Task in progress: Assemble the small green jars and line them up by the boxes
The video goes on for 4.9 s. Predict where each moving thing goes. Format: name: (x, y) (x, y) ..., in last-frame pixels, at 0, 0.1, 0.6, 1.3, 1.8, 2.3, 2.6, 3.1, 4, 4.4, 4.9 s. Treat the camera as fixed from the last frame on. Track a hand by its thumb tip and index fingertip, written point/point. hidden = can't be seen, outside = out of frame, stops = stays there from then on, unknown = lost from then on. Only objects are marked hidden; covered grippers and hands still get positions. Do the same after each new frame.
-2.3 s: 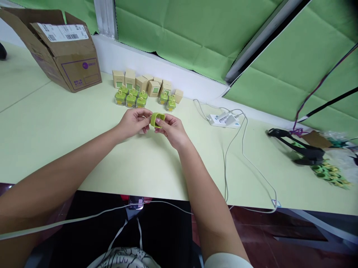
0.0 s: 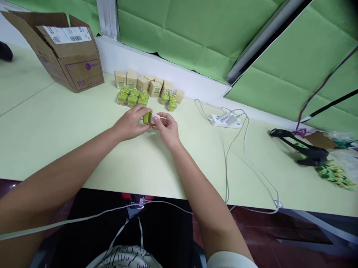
left hand: (150, 125)/(153, 113) (151, 125)/(153, 114) (152, 127)/(154, 117) (153, 124)/(156, 113) (156, 127)/(156, 114) (156, 129)/(156, 116) (156, 129)/(156, 117) (157, 128)/(157, 114) (156, 115)/(154, 112) stops

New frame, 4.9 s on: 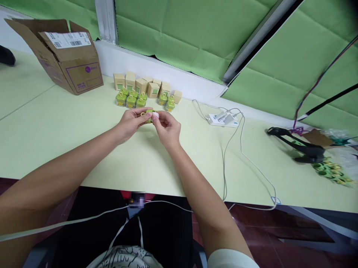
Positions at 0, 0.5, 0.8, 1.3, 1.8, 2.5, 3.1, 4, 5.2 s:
green jar lid with loop: (149, 115) (149, 116) (145, 113) (143, 113) (145, 127) (158, 118) (154, 121) (154, 118) (158, 110)
clear jar base: hidden hidden hidden hidden hidden (140, 118) (149, 126) (148, 122) (158, 115)
left hand: (154, 113)/(153, 110) (154, 113)/(154, 111) (150, 111)/(151, 108) (148, 111)/(149, 107) (148, 133)/(156, 118) (144, 125)/(142, 113) (152, 132)/(152, 126) (152, 126)/(151, 117) (151, 125)/(150, 120)
right hand: (152, 117)/(153, 114) (151, 117)/(157, 114) (155, 114)/(161, 113) (159, 114)/(161, 113) (147, 127)/(146, 125) (163, 111)/(163, 117) (160, 115)/(160, 121) (156, 114)/(158, 118) (162, 108)/(159, 109)

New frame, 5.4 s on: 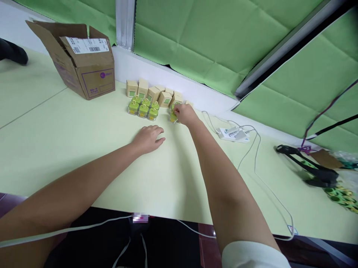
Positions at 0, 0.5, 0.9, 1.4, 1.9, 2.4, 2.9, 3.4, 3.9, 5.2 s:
green jar lid with loop: (153, 112) (153, 112) (160, 121) (158, 135) (176, 131) (167, 130) (173, 136) (171, 132) (175, 132) (172, 137)
pale pink insert: hidden hidden hidden hidden (172, 133) (163, 132) (164, 136) (162, 134) (167, 134) (160, 139)
clear jar base: (152, 117) (152, 117) (159, 125) (156, 139) (147, 125) hidden hidden hidden hidden hidden
left hand: (163, 138)/(162, 134) (163, 139)/(163, 137) (157, 127)/(156, 121) (161, 143)/(164, 133) (153, 131)/(150, 120) (168, 137)/(169, 127) (167, 138)/(171, 131) (165, 136)/(171, 131) (167, 137)/(170, 130) (161, 142)/(166, 133)
right hand: (178, 113)/(173, 114) (169, 104)/(167, 103) (160, 117)/(159, 117) (161, 133)/(160, 134) (179, 128)/(179, 130) (168, 132)/(169, 129) (165, 130)/(162, 129) (165, 128)/(161, 129) (170, 127)/(170, 128) (172, 132)/(171, 131)

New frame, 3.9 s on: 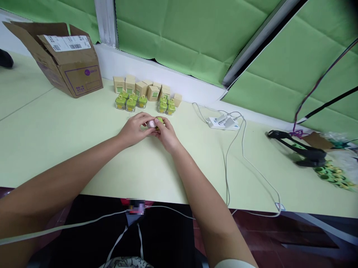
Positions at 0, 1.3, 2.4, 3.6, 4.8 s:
green jar lid with loop: (159, 121) (158, 128) (149, 121) stops
pale pink insert: (152, 124) (146, 130) hidden (146, 131) (146, 131)
left hand: (152, 128)/(155, 120) (148, 133)/(154, 125) (148, 123)/(149, 124) (157, 122)/(152, 123) (156, 124)/(152, 122)
right hand: (154, 117)/(156, 119) (159, 123)/(158, 122) (152, 117)/(150, 121) (154, 119)/(154, 121) (153, 122)/(153, 121)

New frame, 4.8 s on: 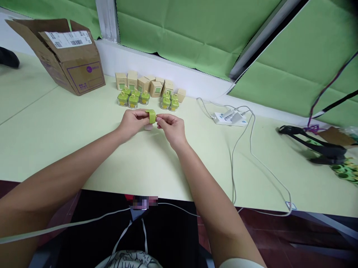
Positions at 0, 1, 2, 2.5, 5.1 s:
green jar lid with loop: (152, 116) (152, 117) (158, 129) (158, 128) hidden
left hand: (159, 119)/(154, 118) (156, 118)/(152, 118) (151, 133)/(150, 136) (144, 102)/(136, 96) unknown
right hand: (156, 118)/(156, 117) (155, 115)/(155, 115) (161, 125)/(158, 126) (166, 115)/(167, 117) (153, 126)/(150, 125)

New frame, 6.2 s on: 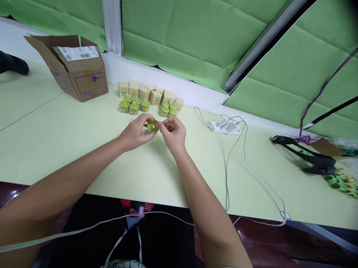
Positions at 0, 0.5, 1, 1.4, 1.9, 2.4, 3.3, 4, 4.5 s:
left hand: (154, 132)/(154, 123) (152, 132)/(159, 125) (151, 131)/(159, 124) (151, 130)/(157, 123) (151, 130)/(158, 123) (149, 132)/(158, 126) (152, 132)/(158, 125) (155, 135)/(162, 123) (158, 128)/(153, 126)
right hand: (158, 121)/(163, 125) (155, 125)/(157, 129) (154, 126)/(152, 127) (153, 126)/(150, 127) (155, 125)/(151, 124) (154, 130)/(148, 132) (153, 126)/(154, 126) (155, 128)/(156, 123) (154, 129)/(157, 123)

